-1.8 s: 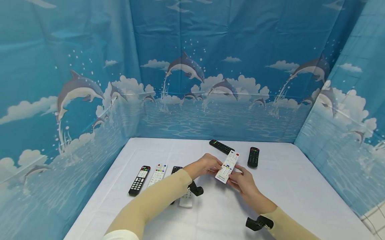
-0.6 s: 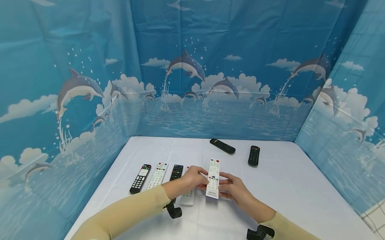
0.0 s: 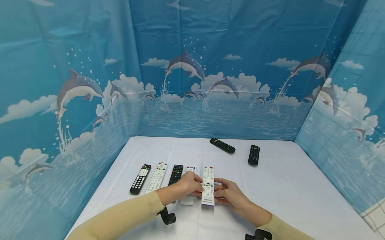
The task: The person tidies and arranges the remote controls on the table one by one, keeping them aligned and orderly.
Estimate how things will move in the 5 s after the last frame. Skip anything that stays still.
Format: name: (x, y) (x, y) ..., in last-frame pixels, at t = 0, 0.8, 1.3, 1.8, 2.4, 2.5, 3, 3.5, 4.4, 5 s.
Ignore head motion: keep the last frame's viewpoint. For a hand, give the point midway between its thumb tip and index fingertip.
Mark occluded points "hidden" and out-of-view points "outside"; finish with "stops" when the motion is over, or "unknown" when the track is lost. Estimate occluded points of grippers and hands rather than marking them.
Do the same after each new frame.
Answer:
left hand: (210, 187) (208, 187) (208, 186) (207, 173) (216, 150) (216, 146) (220, 136) (225, 140) (223, 145) (224, 149)
right hand: (219, 186) (219, 188) (219, 188) (221, 178) (229, 153) (230, 149) (237, 137) (241, 139) (236, 147) (233, 148)

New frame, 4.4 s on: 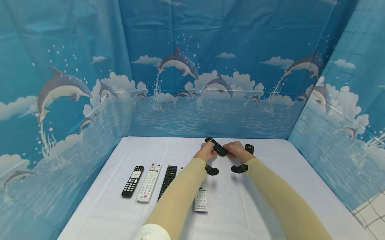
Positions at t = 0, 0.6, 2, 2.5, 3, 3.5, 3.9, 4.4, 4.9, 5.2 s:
black rounded remote control: (216, 147) (215, 147) (215, 157) (216, 171) (216, 184) (217, 188) (217, 189) (215, 190) (218, 193) (218, 193)
left hand: (217, 145) (219, 148) (218, 160) (218, 173) (219, 186) (218, 184) (219, 184) (217, 183) (219, 175) (224, 165)
right hand: (230, 147) (227, 148) (227, 157) (228, 171) (229, 183) (232, 189) (230, 190) (230, 191) (235, 186) (240, 177)

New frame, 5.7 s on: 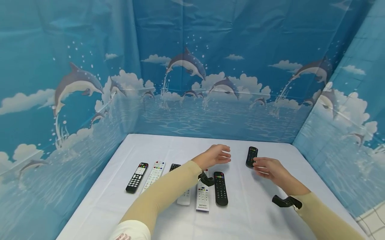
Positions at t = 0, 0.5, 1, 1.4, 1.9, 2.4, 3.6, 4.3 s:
black rounded remote control: (251, 157) (251, 157) (251, 157) (253, 157) (252, 158) (247, 156) (238, 175) (239, 184)
left hand: (236, 149) (243, 145) (247, 149) (252, 153) (253, 157) (249, 157) (239, 174) (238, 176)
right hand: (260, 161) (269, 154) (268, 154) (267, 158) (262, 160) (257, 159) (248, 173) (249, 182)

